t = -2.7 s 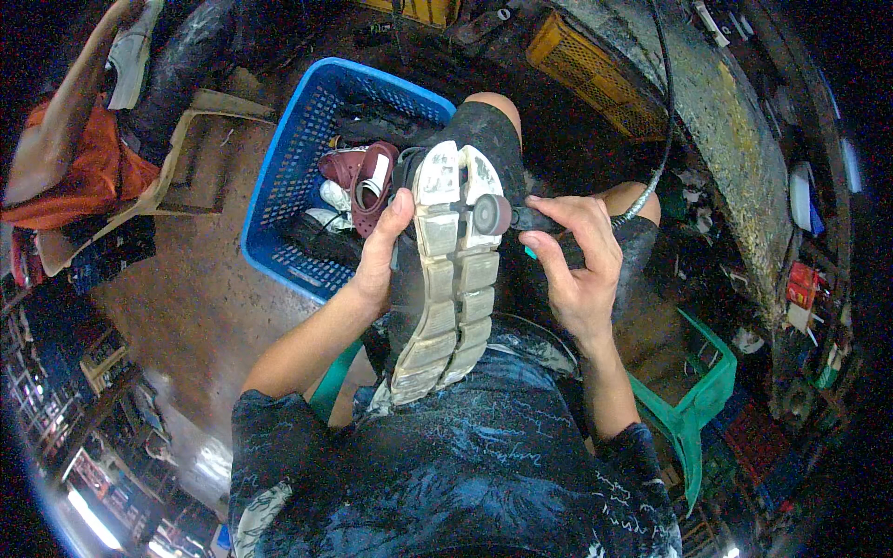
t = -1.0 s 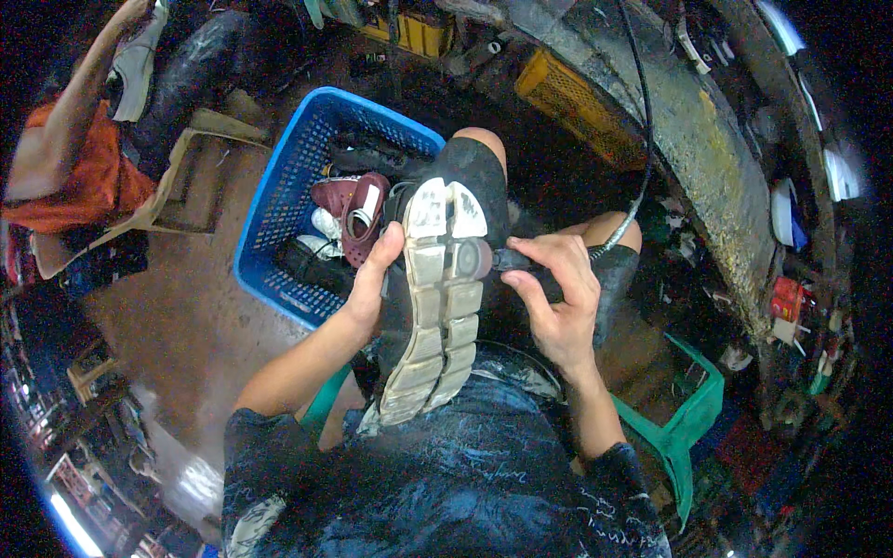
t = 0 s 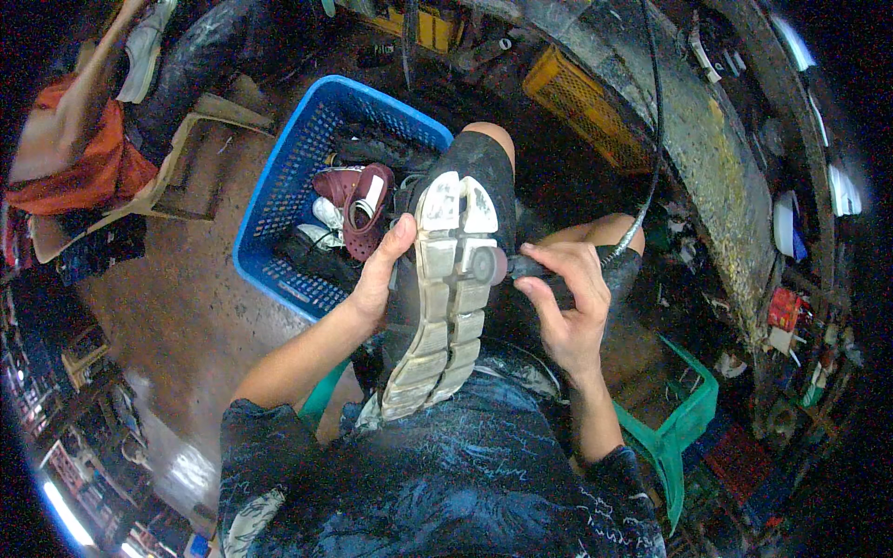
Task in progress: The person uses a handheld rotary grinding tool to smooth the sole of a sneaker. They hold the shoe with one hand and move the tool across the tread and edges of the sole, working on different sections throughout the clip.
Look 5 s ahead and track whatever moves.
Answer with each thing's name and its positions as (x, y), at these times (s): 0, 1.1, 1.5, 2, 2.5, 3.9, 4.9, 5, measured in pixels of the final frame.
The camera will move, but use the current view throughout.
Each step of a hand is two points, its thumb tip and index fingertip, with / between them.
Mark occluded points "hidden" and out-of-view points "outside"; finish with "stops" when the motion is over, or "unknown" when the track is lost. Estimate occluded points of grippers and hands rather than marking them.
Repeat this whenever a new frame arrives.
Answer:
black sneaker with white segmented sole: (437, 296) (438, 298) (380, 307) (398, 344) (373, 321) (361, 232) (363, 246) (362, 246)
corded rotary grinding tool: (534, 265) (553, 263) (551, 264) (550, 261) (568, 256) (512, 256) (503, 253) (503, 253)
left hand: (401, 207)/(465, 214) (398, 228)/(451, 224) (410, 237)/(447, 245) (364, 318)/(399, 292) (375, 302)/(407, 285) (377, 186)/(428, 196) (372, 198)/(425, 207) (370, 197)/(424, 211)
right hand: (520, 283)/(528, 252) (532, 278)/(545, 249) (532, 281)/(546, 251) (533, 277)/(545, 249) (549, 268)/(560, 242) (499, 270)/(504, 247) (489, 267)/(497, 244) (489, 267)/(497, 244)

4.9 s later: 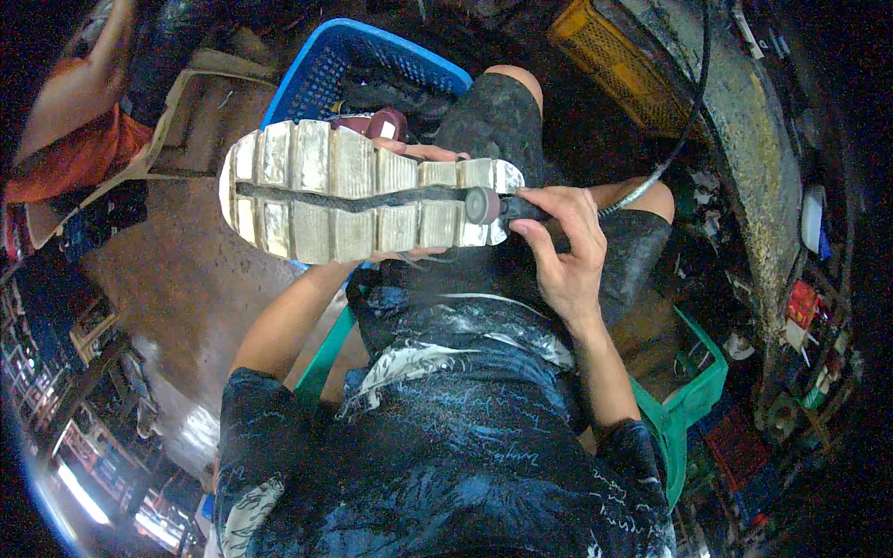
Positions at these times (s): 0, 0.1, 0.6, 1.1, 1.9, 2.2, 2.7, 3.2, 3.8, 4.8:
corded rotary grinding tool: (530, 208) (530, 208) (539, 206) (529, 216) (527, 224) (540, 210) (530, 214) (534, 225) (526, 235) (526, 233)
left hand: (381, 142)/(442, 152) (379, 141)/(441, 156) (384, 137)/(450, 151) (383, 136)/(457, 150) (382, 137)/(450, 146) (383, 137)/(443, 141) (381, 143)/(448, 152) (394, 133)/(459, 139) (390, 142)/(451, 148) (383, 143)/(450, 149)
right hand: (513, 222)/(524, 196) (513, 222)/(524, 196) (521, 221)/(532, 195) (513, 231)/(521, 203) (514, 240)/(522, 210) (524, 225)/(532, 199) (515, 230)/(523, 201) (518, 244)/(527, 214) (511, 251)/(518, 220) (511, 250)/(520, 219)

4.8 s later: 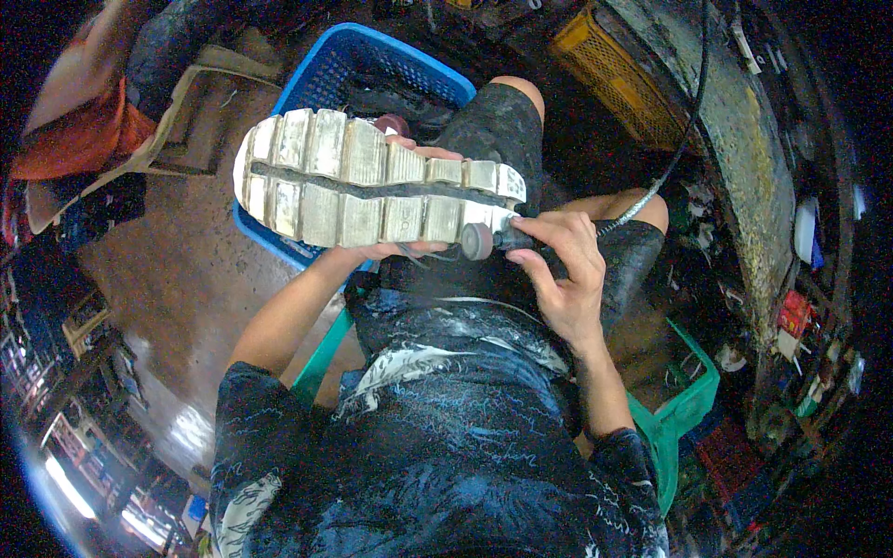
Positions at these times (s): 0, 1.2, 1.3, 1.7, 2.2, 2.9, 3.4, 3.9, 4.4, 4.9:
black sneaker with white segmented sole: (375, 187) (461, 163) (463, 168) (472, 168) stops
corded rotary grinding tool: (525, 239) (527, 221) (521, 218) (514, 208) (509, 212) (515, 215) (510, 220) (519, 216) (504, 227) (506, 229)
left hand: (390, 146)/(454, 155) (407, 168)/(479, 152) (413, 168)/(480, 156) (415, 179)/(469, 183) (418, 182)/(472, 187) (421, 183)/(470, 186) stops
right hand: (510, 255)/(520, 225) (508, 238)/(520, 209) (507, 233)/(516, 203) (500, 225)/(509, 197) (496, 228)/(506, 202) (501, 231)/(512, 204) (498, 232)/(508, 207) (502, 232)/(514, 207) (492, 243)/(500, 217) (495, 247)/(503, 219)

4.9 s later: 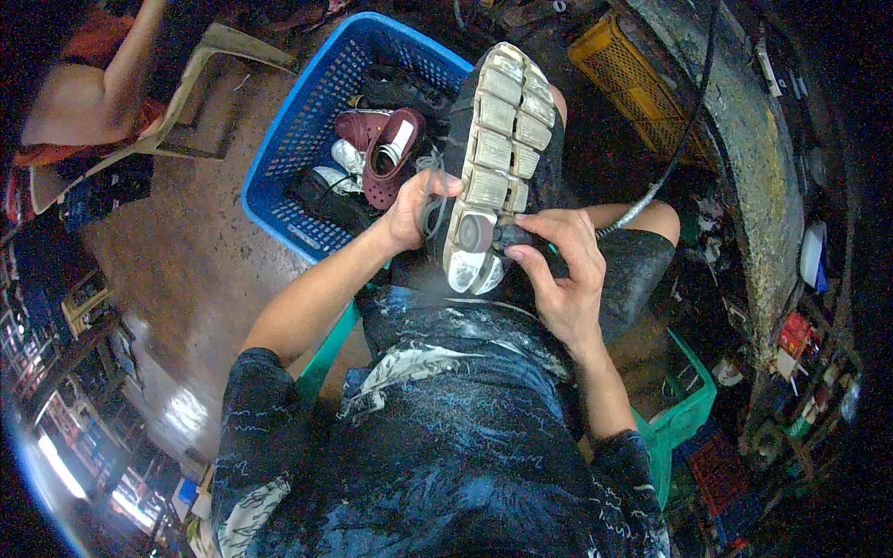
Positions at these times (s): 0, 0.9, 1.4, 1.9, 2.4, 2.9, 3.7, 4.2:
corded rotary grinding tool: (523, 234) (526, 239) (524, 248) (525, 247) (531, 226) (527, 240) (543, 232) (536, 230)

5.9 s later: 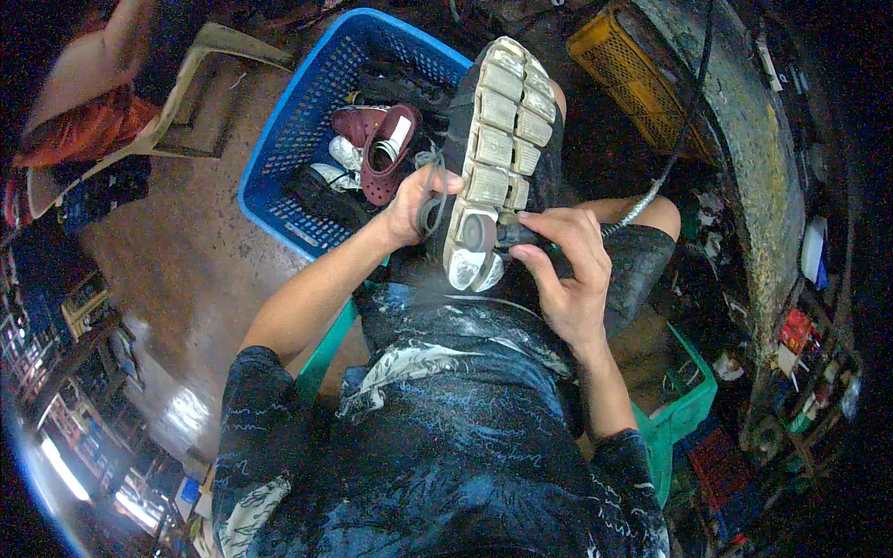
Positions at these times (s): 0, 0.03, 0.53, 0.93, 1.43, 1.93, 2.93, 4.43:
corded rotary grinding tool: (527, 234) (526, 236) (524, 246) (547, 231) (537, 230) (542, 229) (524, 241) (542, 235)
left hand: (442, 178)/(498, 173) (442, 178)/(497, 173) (449, 182)/(491, 174) (443, 186)/(491, 179) (439, 180)/(490, 180) (443, 181)/(481, 184) (446, 177)/(482, 182) (430, 179)/(494, 153)

